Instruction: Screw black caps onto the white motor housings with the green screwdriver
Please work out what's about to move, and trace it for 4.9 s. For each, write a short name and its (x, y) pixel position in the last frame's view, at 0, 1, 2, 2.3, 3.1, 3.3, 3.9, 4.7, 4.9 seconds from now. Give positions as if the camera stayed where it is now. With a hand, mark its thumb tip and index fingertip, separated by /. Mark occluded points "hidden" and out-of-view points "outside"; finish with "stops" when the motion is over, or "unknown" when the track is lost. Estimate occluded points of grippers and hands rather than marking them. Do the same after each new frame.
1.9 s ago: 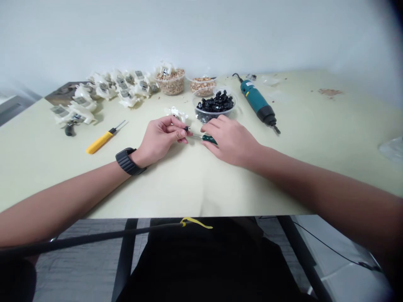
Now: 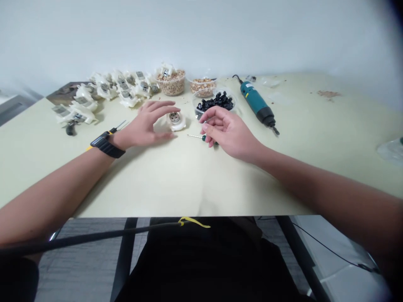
small black cap: (205, 123) (202, 126) (198, 133) (198, 135) (203, 133) (203, 132) (203, 132) (191, 124) (188, 120)
white motor housing: (177, 121) (180, 121) (182, 134) (182, 135) (187, 135) (190, 134) (194, 135) (191, 133) (193, 131)
left hand: (178, 137)/(179, 113) (180, 132)/(184, 110) (184, 144)/(185, 125) (186, 145)/(185, 127) (189, 143)/(195, 133) (189, 141)/(195, 130) (191, 141)/(201, 130) (190, 132)/(189, 126) (190, 131)/(187, 121)
right hand: (200, 127)/(203, 123) (198, 132)/(201, 125) (201, 137)/(192, 133) (202, 139)/(192, 135) (208, 134)/(199, 134) (205, 136)/(198, 131) (203, 137)/(199, 131) (188, 141)/(187, 123) (187, 139)/(185, 120)

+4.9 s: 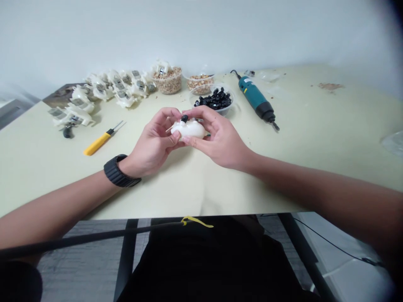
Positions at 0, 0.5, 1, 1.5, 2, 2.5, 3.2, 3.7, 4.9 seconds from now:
green-handled screwdriver: (207, 138) (207, 138) (207, 138) (207, 138) (207, 138) (207, 138) (207, 138) (207, 138) (199, 129)
small black cap: (184, 118) (186, 128) (185, 129) (184, 128) (181, 124) (179, 124) (178, 121) (176, 123) (168, 126)
white motor housing: (188, 129) (198, 131) (198, 131) (197, 131) (197, 129) (195, 130) (193, 131) (190, 135) (175, 146)
left hand: (186, 130)/(184, 120) (191, 133)/(178, 133) (184, 130)/(175, 139) (187, 133)/(183, 130) (189, 134)/(181, 124) (191, 130)/(179, 123) (191, 133)/(177, 121) (186, 132)/(176, 123) (170, 134)/(171, 128)
right hand: (184, 138)/(181, 118) (196, 136)/(184, 125) (198, 136)/(183, 125) (198, 135)/(183, 125) (195, 133)/(182, 121) (190, 134)/(181, 122) (192, 139)/(182, 120) (188, 136)/(186, 123) (200, 133)/(199, 135)

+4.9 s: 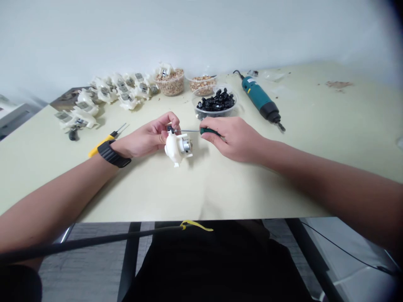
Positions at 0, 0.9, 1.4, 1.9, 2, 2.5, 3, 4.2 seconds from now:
green-handled screwdriver: (202, 131) (204, 138) (204, 139) (204, 140) (204, 140) (205, 139) (204, 140) (203, 142)
small black cap: (170, 128) (173, 136) (174, 138) (174, 139) (173, 138) (174, 139) stops
white motor housing: (178, 148) (179, 157) stops
left hand: (172, 136)/(173, 130) (176, 143)/(178, 138) (178, 146)/(178, 141) (179, 146)/(178, 140) (179, 146)/(177, 140) (180, 152)/(178, 140) stops
right hand: (203, 135)/(202, 137) (200, 141)/(206, 146) (195, 143)/(208, 146) (194, 143)/(210, 146) (193, 142)/(208, 150) (196, 149)/(210, 141) (197, 143)/(210, 145) (193, 143)/(210, 154)

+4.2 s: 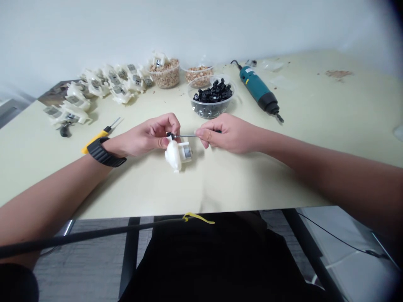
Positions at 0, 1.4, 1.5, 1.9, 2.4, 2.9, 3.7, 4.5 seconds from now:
green-handled screwdriver: (200, 135) (207, 123) (207, 123) (203, 119) (204, 115) (199, 121) (199, 128) (200, 124)
small black cap: (169, 135) (178, 126) (177, 126) (170, 116) (163, 109) (169, 113) (172, 116) (173, 116)
white motor housing: (178, 154) (193, 138) (193, 138) (184, 132) (168, 126) (169, 131) (172, 132) (173, 133)
left hand: (177, 146)/(174, 137) (185, 134)/(180, 131) (186, 134)/(179, 131) (198, 143)/(192, 118) (180, 143)/(174, 118) (172, 146)/(175, 125) (178, 150)/(180, 128) (177, 150)/(179, 127)
right hand: (189, 136)/(208, 148) (199, 136)/(199, 131) (200, 136)/(199, 131) (186, 132)/(192, 129) (190, 116)/(200, 125) (194, 126)/(196, 129) (194, 119)/(199, 138) (195, 128)/(202, 128)

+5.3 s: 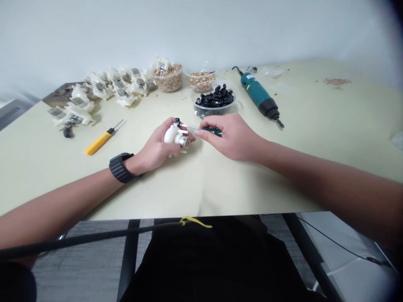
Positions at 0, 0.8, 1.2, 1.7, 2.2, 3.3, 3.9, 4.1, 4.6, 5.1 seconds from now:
green-handled screwdriver: (204, 129) (202, 130) (200, 139) (199, 136) (204, 145) (206, 125) (204, 127) (204, 127) (195, 129) (200, 132)
small black cap: (177, 121) (180, 124) (184, 128) (183, 127) (186, 130) (178, 120) (179, 120) (179, 120) stops
white motor housing: (177, 138) (178, 141) (182, 146) (181, 144) (182, 148) (175, 135) (175, 135) (175, 135) (177, 139) (180, 139)
left hand: (182, 153)/(183, 132) (186, 157)/(184, 135) (186, 163)/(186, 141) (186, 157)/(186, 140) (183, 162)/(188, 142) (173, 150)/(184, 129) (174, 150)/(182, 131) (174, 150)/(182, 130) (179, 155)/(187, 135) (184, 156)/(186, 134)
right hand: (196, 132)/(202, 138) (195, 133)/(205, 143) (196, 139)/(211, 151) (193, 136)/(205, 150) (191, 137)/(206, 150) (205, 129)/(203, 130) (202, 132)/(200, 132) (202, 132)/(200, 131) (200, 131)/(205, 137) (196, 129)/(205, 143)

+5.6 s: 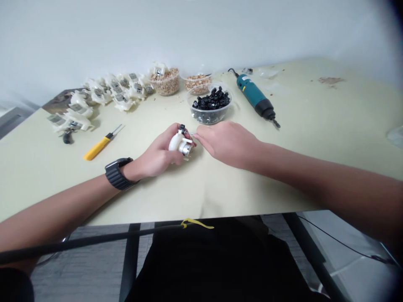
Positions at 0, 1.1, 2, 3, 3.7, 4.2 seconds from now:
green-handled screwdriver: (195, 137) (207, 132) (202, 132) (191, 134) (201, 133) (204, 128)
white motor housing: (180, 145) (173, 138) (174, 139) (178, 143) (178, 143) (174, 140)
left hand: (184, 161)/(187, 139) (170, 151)/(181, 133) (172, 152)/(181, 136) (180, 157)/(184, 139) (179, 158)/(187, 138) (170, 152)/(182, 137)
right hand: (198, 139)/(204, 145) (201, 138)/(202, 140) (201, 137)/(205, 136) (201, 136)/(200, 139) (197, 134)/(203, 144) (200, 132)/(200, 135)

